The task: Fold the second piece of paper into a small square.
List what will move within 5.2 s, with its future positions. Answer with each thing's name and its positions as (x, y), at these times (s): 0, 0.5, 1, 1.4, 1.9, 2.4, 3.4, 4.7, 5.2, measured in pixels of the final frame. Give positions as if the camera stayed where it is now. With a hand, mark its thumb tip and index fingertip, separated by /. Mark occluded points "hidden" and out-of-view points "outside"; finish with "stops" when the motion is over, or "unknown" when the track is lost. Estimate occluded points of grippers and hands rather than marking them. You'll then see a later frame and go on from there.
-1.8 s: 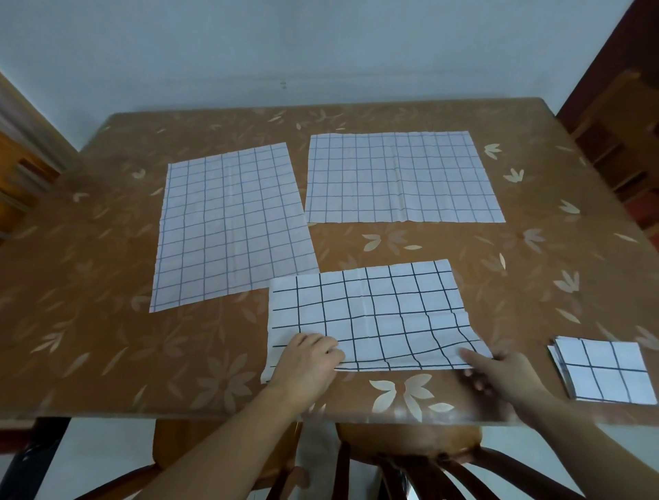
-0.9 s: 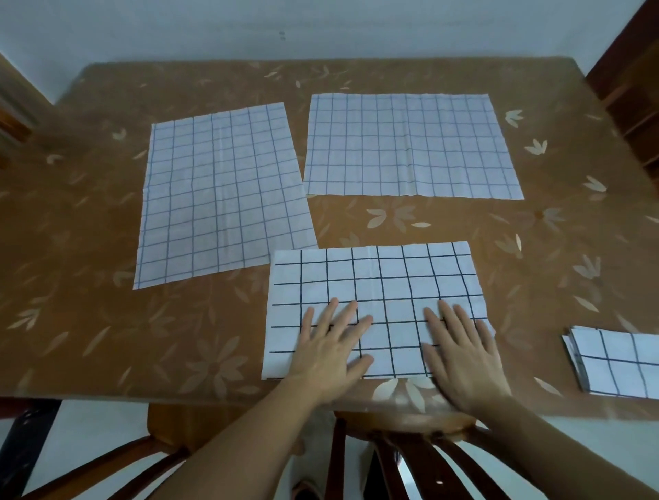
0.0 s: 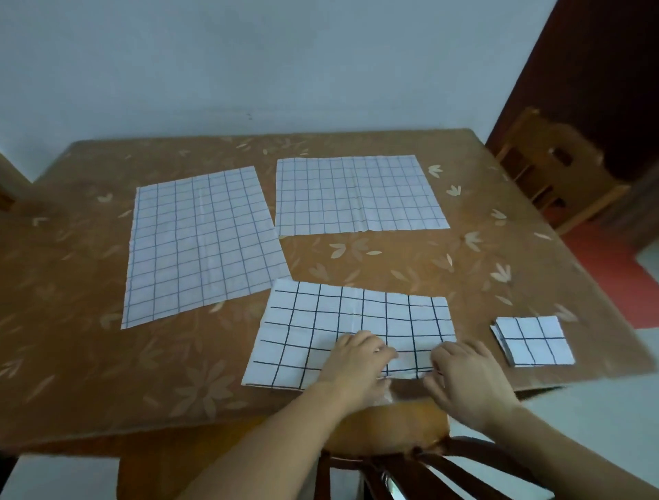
white grid-patterned sheet: (352, 333) (402, 332) (453, 281) (489, 211) (423, 314) (428, 302) stops
left hand: (389, 375)/(397, 349) (423, 347)/(431, 349) (400, 256)/(418, 255) (407, 216)/(433, 206) (367, 350)/(390, 344) (375, 309)/(380, 308) (378, 315)/(364, 289) (381, 329)/(385, 316) (382, 336)/(387, 334)
right hand: (426, 376)/(439, 380) (478, 436)/(467, 375) (499, 279)/(512, 283) (564, 222)/(555, 206) (479, 364)/(464, 357) (466, 311)/(472, 331) (463, 311)/(465, 321) (464, 344)/(459, 328) (477, 347)/(472, 342)

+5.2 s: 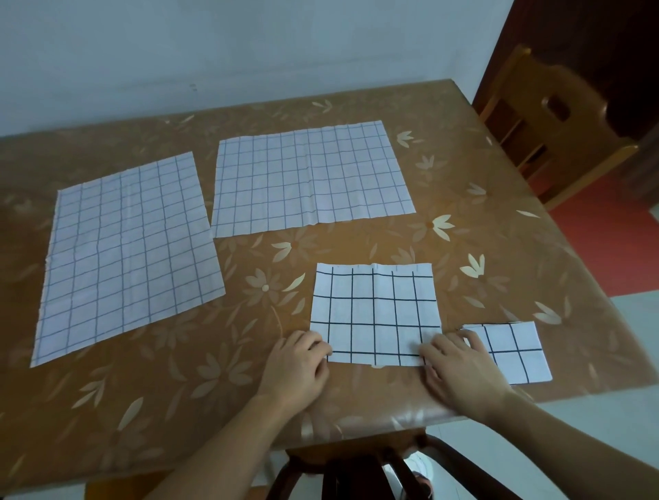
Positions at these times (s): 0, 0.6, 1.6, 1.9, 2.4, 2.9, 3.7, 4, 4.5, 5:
white grid-patterned sheet: (375, 313) (368, 324) (316, 368) (312, 357) (311, 353) (310, 355) (310, 353) (308, 354) (310, 353) (309, 345)
left hand: (322, 359)/(330, 355) (359, 364)/(370, 354) (266, 398)/(260, 400) (264, 395)/(270, 384) (264, 375)/(264, 378) (264, 372)/(261, 360) (270, 383)/(283, 368) (251, 382)/(258, 366) (243, 372)/(255, 362) (279, 420)/(282, 392)
right hand: (434, 367)/(430, 359) (379, 388)/(385, 379) (352, 411)/(344, 375) (354, 405)/(344, 366) (355, 356)/(361, 368) (351, 353)/(362, 368) (357, 390)/(363, 391) (358, 382)/(365, 384) (274, 391)/(271, 383) (320, 404)/(319, 401)

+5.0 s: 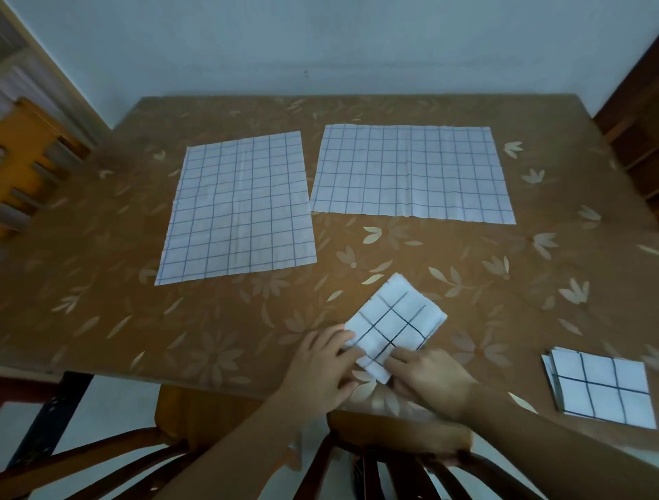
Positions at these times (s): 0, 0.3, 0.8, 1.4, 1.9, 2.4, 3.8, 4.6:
white grid-patterned sheet: (394, 325) (406, 342) (403, 347) (404, 346) (401, 344) (407, 343) (406, 350) (448, 359)
left hand: (356, 384)/(362, 360) (380, 371)/(385, 368) (389, 361)/(390, 355) (380, 356)/(370, 361) (377, 342)/(368, 313) (397, 352)/(408, 323) (405, 352)/(406, 295) (427, 350)/(428, 339)
right hand: (397, 381)/(397, 378) (430, 408)/(418, 372) (433, 377)/(425, 378) (430, 357)/(427, 364) (430, 343)/(433, 357) (431, 339)/(437, 346) (422, 355)/(423, 359) (470, 392)/(466, 399)

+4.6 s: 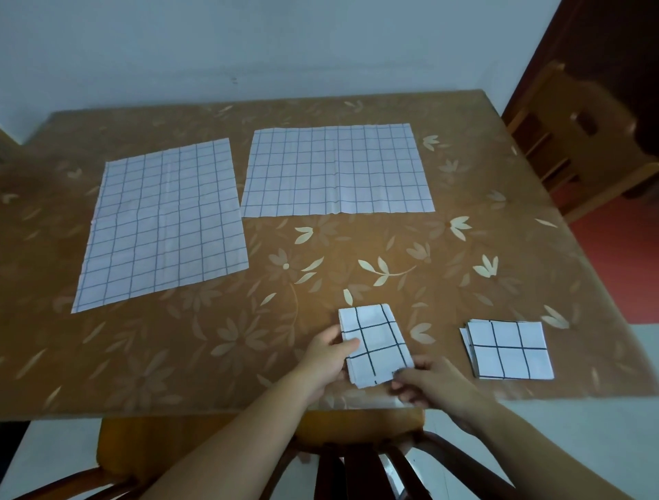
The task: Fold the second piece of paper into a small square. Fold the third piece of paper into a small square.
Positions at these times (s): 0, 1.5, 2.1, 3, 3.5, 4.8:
white grid-patterned sheet: (375, 344) (318, 349) (322, 333) stops
white grid-patterned sheet: (165, 223) (165, 223) (165, 223) (165, 223) (165, 220) (49, 311)
left hand: (356, 339)/(358, 328) (292, 371)/(293, 353) (231, 337)/(234, 314) outside/(13, 280) (93, 291)/(105, 261) outside
right hand: (394, 373)/(391, 380) (343, 373)/(341, 375) (314, 325)/(320, 316) (81, 302)/(121, 261) (153, 284)/(168, 262) (8, 408)/(6, 416)

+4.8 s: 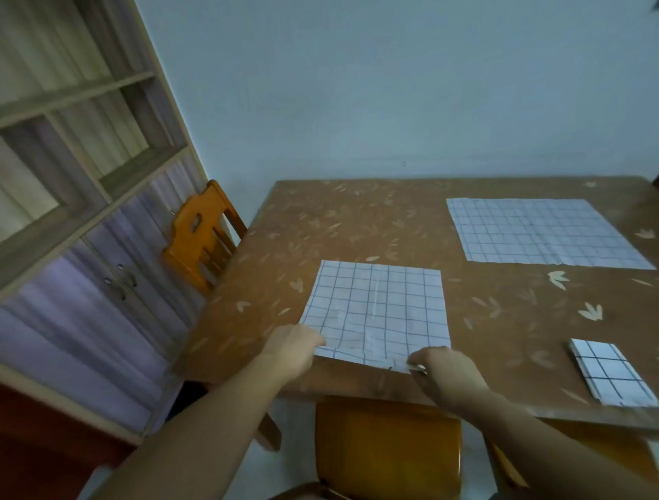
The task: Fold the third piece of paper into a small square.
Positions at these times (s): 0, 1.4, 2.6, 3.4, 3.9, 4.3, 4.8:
white grid-patterned sheet: (377, 312) (311, 215) (307, 273) (302, 284) (314, 292) (308, 285) (315, 288)
left hand: (300, 342)/(325, 338) (230, 118)/(236, 116) (243, 282)/(232, 278) (252, 257)/(253, 263) (268, 257)/(269, 258) (276, 275)/(286, 268) (285, 303)/(289, 298)
right hand: (420, 371)/(418, 378) (337, 131)/(339, 122) (313, 313)/(317, 315) (325, 300)/(326, 307) (341, 302)/(346, 302) (332, 284)/(355, 271) (295, 299)/(313, 311)

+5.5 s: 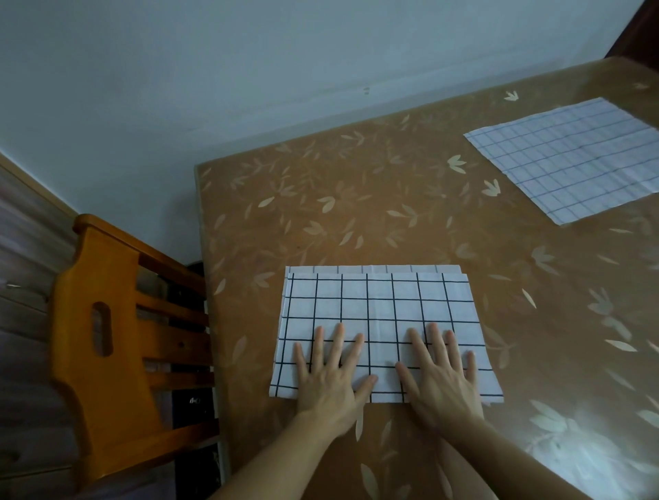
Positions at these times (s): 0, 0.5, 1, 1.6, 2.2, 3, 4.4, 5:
white grid-patterned sheet: (381, 333) (381, 328) (380, 327) (378, 328) (378, 330) (364, 415) outside outside
left hand: (376, 374)/(361, 329) (375, 358)/(359, 317) (373, 358)/(356, 317) (336, 356)/(323, 318) (376, 406)/(372, 381) outside/(364, 480) outside outside
right hand: (399, 361)/(414, 326) (400, 352)/(415, 315) (395, 351)/(411, 313) (446, 368)/(450, 332) (493, 419)/(483, 395) outside outside outside

